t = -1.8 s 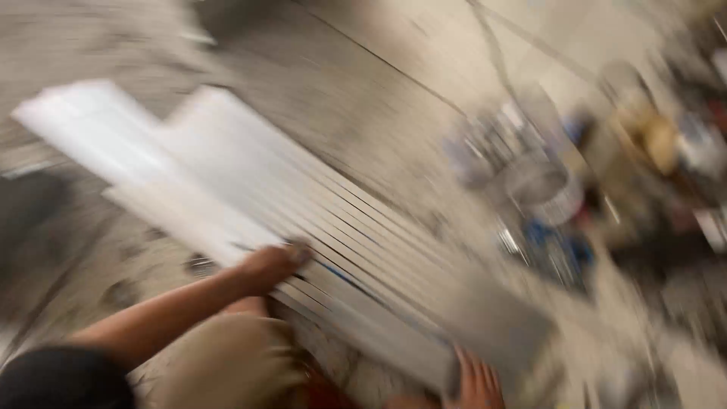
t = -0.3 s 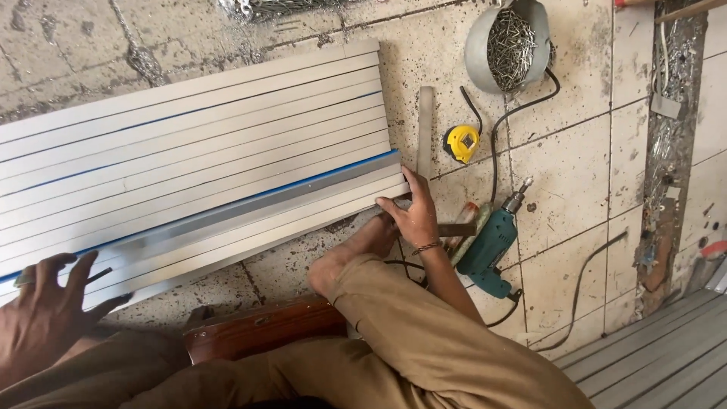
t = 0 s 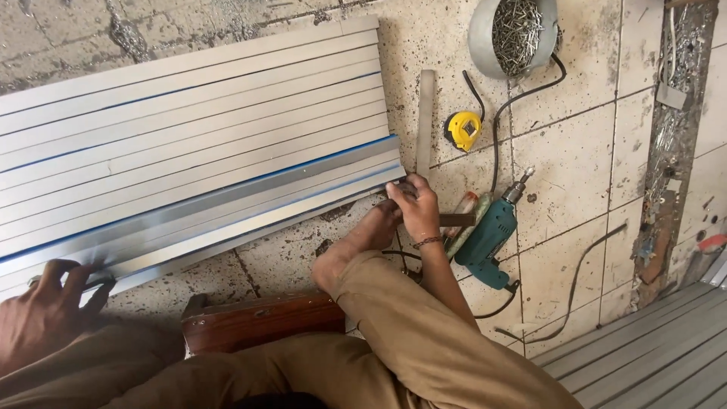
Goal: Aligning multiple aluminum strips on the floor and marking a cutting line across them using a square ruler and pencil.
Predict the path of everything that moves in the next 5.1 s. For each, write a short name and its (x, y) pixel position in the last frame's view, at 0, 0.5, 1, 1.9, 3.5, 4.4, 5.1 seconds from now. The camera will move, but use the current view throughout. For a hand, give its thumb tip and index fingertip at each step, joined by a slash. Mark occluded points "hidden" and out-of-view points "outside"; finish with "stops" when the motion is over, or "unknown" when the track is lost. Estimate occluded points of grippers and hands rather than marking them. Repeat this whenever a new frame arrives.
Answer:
set of aluminum strips: (199, 159) (179, 170) (180, 174) (158, 182) (232, 97) (132, 168) (154, 165)
metal try square with dark handle: (425, 139) (425, 139) (425, 139) (428, 161) (445, 89) (390, 52) (388, 55)
dark green pencil: (91, 284) (68, 284) (83, 283) (73, 291) hidden (118, 137) (133, 140)
left hand: (115, 314)/(95, 266) (103, 292)/(68, 265) (133, 298)/(77, 243) (121, 318)/(59, 245) (126, 93)/(95, 26) (170, 120)/(149, 74) (176, 118)/(156, 79)
right hand: (390, 186)/(398, 182) (401, 186)/(406, 186) (395, 144)/(393, 144) (410, 201)/(434, 186) (448, 93)/(446, 82) (393, 29)/(399, 17) (384, 41)/(384, 26)

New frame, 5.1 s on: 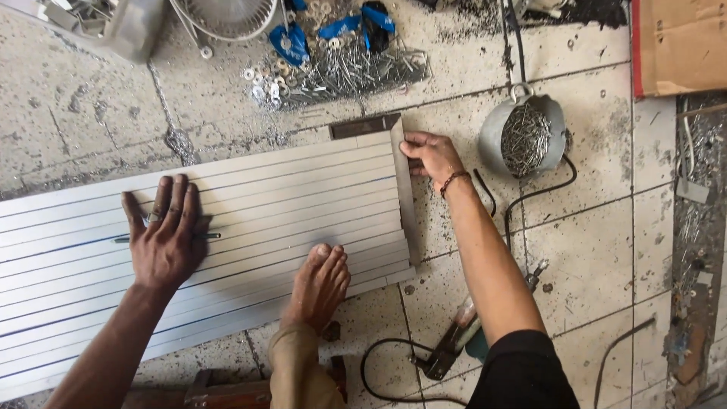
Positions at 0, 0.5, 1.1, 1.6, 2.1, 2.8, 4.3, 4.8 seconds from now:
set of aluminum strips: (182, 256) (198, 251) (204, 252) (207, 250) (206, 249) (205, 248) (186, 258) (162, 260)
dark green pencil: (167, 237) (196, 296) (203, 319) (188, 338) (204, 330) (207, 325) (200, 297) (188, 308)
left hand: (208, 216)/(196, 184) (230, 281)/(227, 245) (242, 306)/(233, 270) (218, 333)/(225, 295) (235, 316)/(229, 279) (237, 315)/(232, 280) (219, 284)/(197, 249) (210, 290)/(205, 254)

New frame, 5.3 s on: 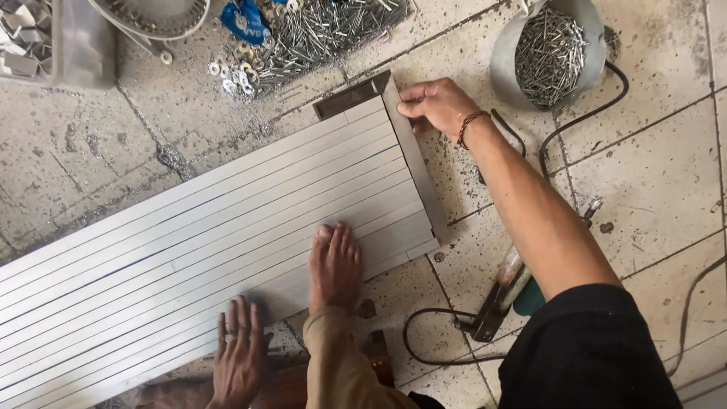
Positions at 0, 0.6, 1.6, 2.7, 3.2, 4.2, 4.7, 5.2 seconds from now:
set of aluminum strips: (193, 267) (212, 259) (207, 268) (220, 258) (223, 259) (223, 257) (222, 257) (219, 260)
dark green pencil: (244, 339) (242, 343) (215, 288) (266, 344) (269, 353) (264, 329) stops
left hand: (272, 338)/(256, 306) (254, 333)/(272, 300) (237, 269)/(214, 238) (286, 328)/(291, 297) (281, 345)/(305, 311) (272, 322)/(303, 292) (273, 324)/(303, 291) (279, 322)/(289, 285)

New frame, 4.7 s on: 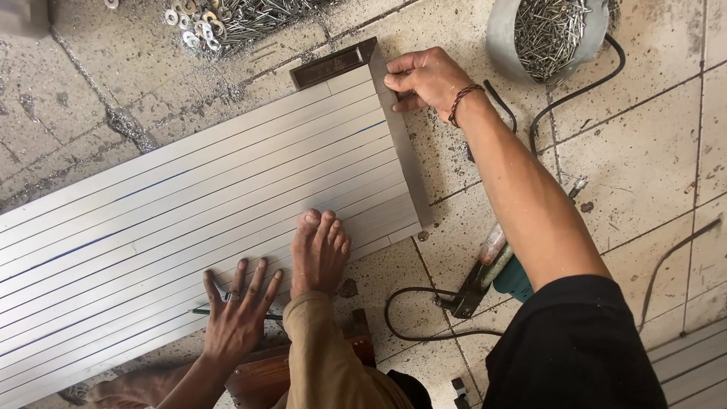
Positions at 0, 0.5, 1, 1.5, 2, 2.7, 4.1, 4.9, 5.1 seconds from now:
set of aluminum strips: (187, 236) (184, 240) (179, 242) (170, 243) (173, 242) (181, 246) (111, 258) (152, 238) (157, 239)
metal try square with dark handle: (393, 114) (393, 114) (393, 113) (393, 112) (393, 114) (397, 120) (431, 133) (443, 134) (443, 134)
dark green pencil: (237, 315) (239, 314) (226, 305) (149, 234) (190, 234) (212, 293) (21, 285) (102, 235) (145, 219)
left hand: (248, 306)/(280, 272) (254, 304)/(264, 266) (238, 294)/(246, 255) (173, 221)/(131, 189) (211, 211)/(162, 185) (233, 266)/(199, 239) (103, 244)/(50, 218) (142, 230)/(105, 226) (186, 220)/(158, 207)
right hand: (384, 84)/(382, 72) (385, 82)/(383, 71) (385, 84)/(383, 73) (386, 86)/(382, 74) (383, 84)/(381, 73) (387, 84)/(381, 76) (406, 131)/(415, 110) (316, 132)/(322, 134) (358, 115)/(362, 114)

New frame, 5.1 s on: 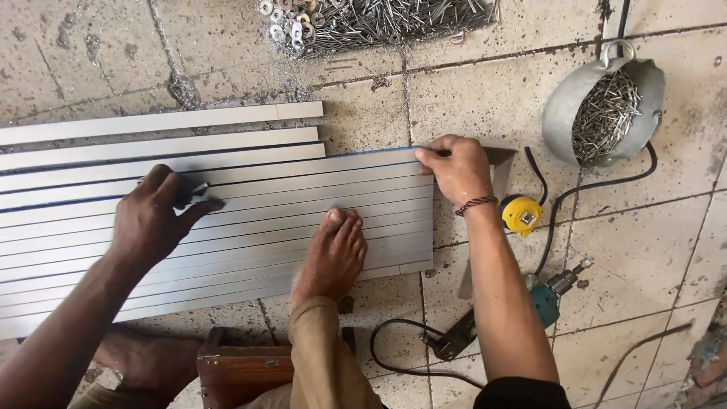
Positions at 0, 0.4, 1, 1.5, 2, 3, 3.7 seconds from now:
set of aluminum strips: (193, 222) (159, 223) (180, 219) (187, 216) (208, 210) (217, 218) (210, 216)
dark green pencil: (182, 197) (134, 164) (149, 151) (161, 147) (152, 151) (201, 128) (64, 172)
left hand: (221, 207)/(196, 187) (180, 166)/(153, 167) (181, 174)/(147, 150) (200, 167)/(173, 138) (181, 148)/(159, 137) (238, 133)/(229, 117) (69, 162)/(47, 127)
right hand: (416, 153)/(420, 153) (406, 137)/(411, 133) (356, 131)/(357, 131) (379, 150)/(382, 144) (424, 142)/(420, 136) (420, 273)/(434, 260) (459, 153)/(448, 146)

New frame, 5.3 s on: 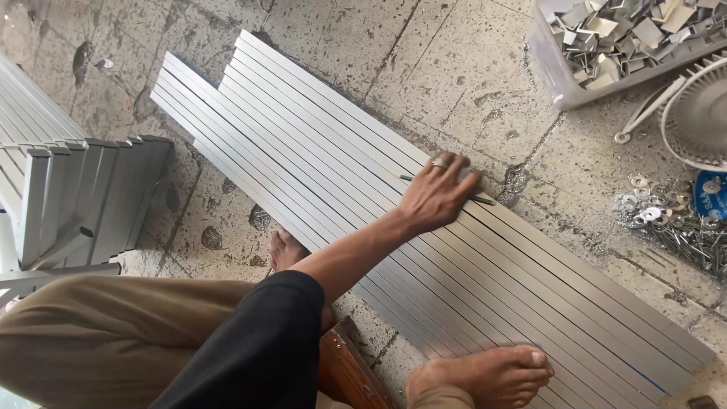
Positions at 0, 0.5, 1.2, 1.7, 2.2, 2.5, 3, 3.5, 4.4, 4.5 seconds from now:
set of aluminum strips: (409, 233) (402, 230) (435, 239) (486, 274) (500, 283) (497, 281) (500, 283) (493, 283) (479, 272) (494, 280)
dark green pencil: (446, 190) (459, 195) (457, 193) (491, 226) (497, 275) (496, 276) (494, 280) (500, 290) (480, 254) (494, 272)
left hand: (476, 190)/(478, 177) (493, 195)/(482, 189) (471, 196)/(480, 190) (512, 215)/(537, 213) (514, 286)/(544, 265) (513, 285)/(542, 266) (515, 292)/(536, 263) (517, 292)/(544, 266) (485, 261)/(525, 236) (509, 286)/(534, 255)

